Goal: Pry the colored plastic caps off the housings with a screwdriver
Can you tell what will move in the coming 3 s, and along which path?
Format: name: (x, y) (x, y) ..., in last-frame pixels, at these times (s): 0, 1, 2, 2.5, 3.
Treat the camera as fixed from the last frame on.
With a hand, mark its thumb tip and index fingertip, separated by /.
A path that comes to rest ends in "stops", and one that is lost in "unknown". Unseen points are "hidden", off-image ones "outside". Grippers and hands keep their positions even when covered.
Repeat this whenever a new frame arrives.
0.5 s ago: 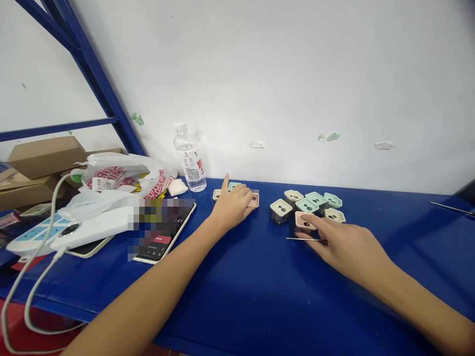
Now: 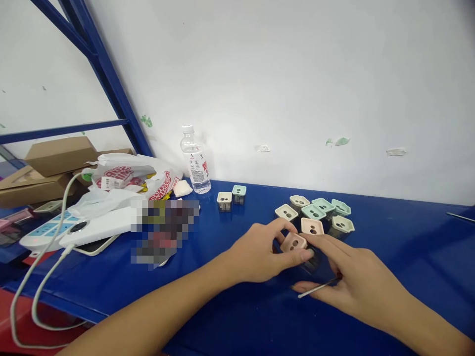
small thin screwdriver: (315, 289) (301, 283) (304, 266) (312, 267) (304, 245)
pink sharpener cap: (295, 243) (280, 257) (278, 228) (281, 232) (281, 234)
dark translucent sharpener housing: (310, 261) (303, 263) (295, 254) (288, 261) (288, 261)
left hand: (312, 258)/(297, 239) (308, 284)/(280, 261) (285, 244)/(291, 221) (287, 254)/(297, 225) (286, 256)/(300, 226)
right hand: (300, 275)/(301, 241) (302, 268)/(292, 260) (298, 261)/(295, 245) (302, 266)/(309, 240) (317, 254)/(304, 250)

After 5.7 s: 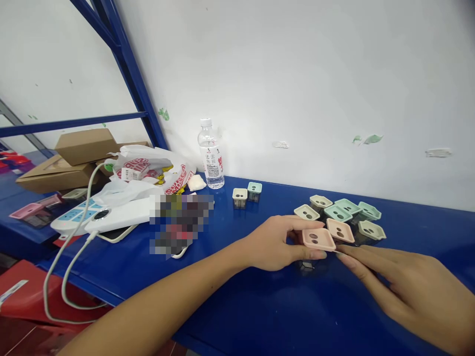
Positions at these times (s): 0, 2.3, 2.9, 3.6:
left hand: (330, 260)/(325, 226) (319, 256)/(330, 226) (320, 260)/(331, 231) (316, 257)/(328, 228)
right hand: (346, 265)/(338, 263) (351, 263)/(341, 256) (352, 259)/(352, 265) (358, 261)/(341, 258)

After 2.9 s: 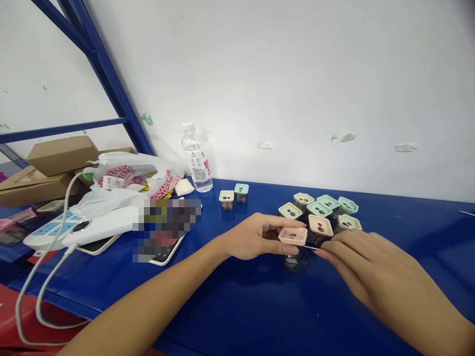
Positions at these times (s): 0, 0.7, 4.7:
pink sharpener cap: (292, 236) (291, 234) (289, 226)
left hand: (298, 257)/(309, 228) (294, 254)/(306, 225) (294, 233)/(302, 222)
right hand: (326, 254)/(329, 259) (333, 255)/(319, 253) (326, 257)/(314, 255)

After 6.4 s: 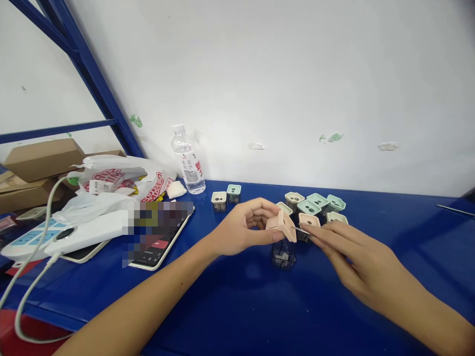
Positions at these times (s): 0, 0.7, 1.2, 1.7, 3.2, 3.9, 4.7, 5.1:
pink sharpener cap: (284, 226) (302, 258) (306, 259) (305, 263) (306, 261) (304, 258) (305, 271) (301, 268)
left hand: (285, 239)/(281, 217) (299, 253)/(300, 252) (303, 250)/(300, 257) (307, 256)/(301, 258) (293, 244)/(307, 261) (308, 257)/(302, 263) (295, 255)/(310, 270) (291, 256)/(307, 263)
right hand: (320, 242)/(302, 229) (326, 261)/(307, 266) (306, 273)/(304, 265) (307, 274)/(311, 272) (304, 272)/(302, 273) (306, 272)/(305, 281) (308, 285)/(302, 283) (303, 279)/(299, 275)

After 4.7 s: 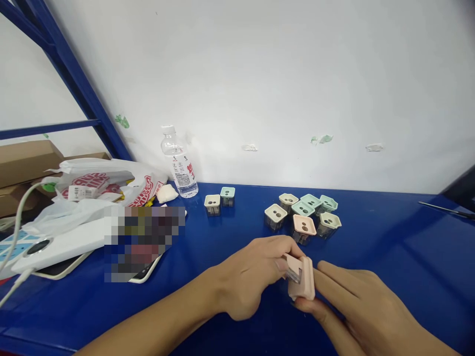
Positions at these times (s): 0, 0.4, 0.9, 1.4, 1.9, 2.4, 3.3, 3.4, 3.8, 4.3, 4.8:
small thin screwdriver: hidden hidden (296, 245) (295, 246) (292, 244) (288, 239) (289, 235) (291, 233) hidden hidden hidden
pink sharpener cap: (302, 278) (298, 274) (273, 236) (280, 236) (281, 235) (282, 233) (283, 223) (278, 224) (282, 241) (285, 246) (279, 248)
left hand: (291, 262)/(307, 276) (287, 263)/(303, 269) (265, 232)/(278, 232) (277, 234)/(286, 233) (280, 231)/(285, 233) (280, 228)/(285, 233) (277, 214)/(281, 214) (272, 212)/(277, 210) (274, 224)/(285, 215) (271, 229)/(285, 216) (268, 217)/(288, 215)
right hand: (306, 293)/(299, 290) (300, 286)/(296, 282) (315, 259)/(298, 249) (327, 267)/(299, 245) (329, 270)/(298, 247) (322, 253)/(299, 246) (311, 245)/(297, 248) (301, 239)/(295, 240) (298, 240)/(285, 231) (286, 237)/(300, 269) (284, 233)/(299, 265)

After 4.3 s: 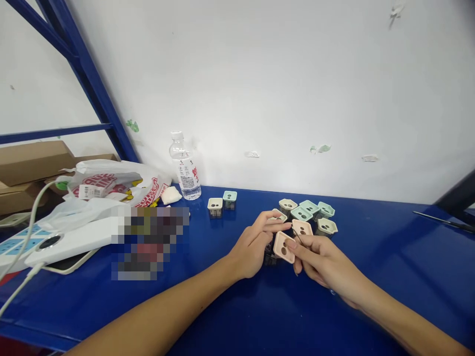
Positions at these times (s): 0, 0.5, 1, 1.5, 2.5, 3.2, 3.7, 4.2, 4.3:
small thin screwdriver: hidden hidden hidden (289, 265) (299, 290) (299, 283) (301, 244) (293, 251) (293, 251)
pink sharpener cap: (285, 247) (279, 250) (286, 230) (288, 225) stops
dark translucent sharpener housing: (272, 258) (278, 262) (284, 240) (288, 236) stops
mint green sharpener cap: (229, 195) (229, 195) (229, 195) (255, 231) (274, 263) (271, 236) (266, 233) (273, 239) (273, 239)
dark translucent sharpener housing: (229, 205) (229, 205) (229, 205) (262, 234) (292, 272) (280, 276) stops
left hand: (272, 232)/(285, 219) (270, 219)/(288, 218) (236, 210)/(236, 192) (268, 247)/(265, 226) (289, 295)/(273, 252) (279, 257)/(281, 232) (274, 257)/(275, 227) (280, 265)/(282, 234) (281, 265)/(282, 235)
right hand: (286, 239)/(298, 270) (284, 236)/(298, 267) (290, 242)/(287, 233) (278, 272)/(280, 238) (294, 279)/(281, 254) (285, 292)/(276, 269) (306, 253)/(303, 262) (302, 256)/(293, 269) (302, 257)/(291, 268)

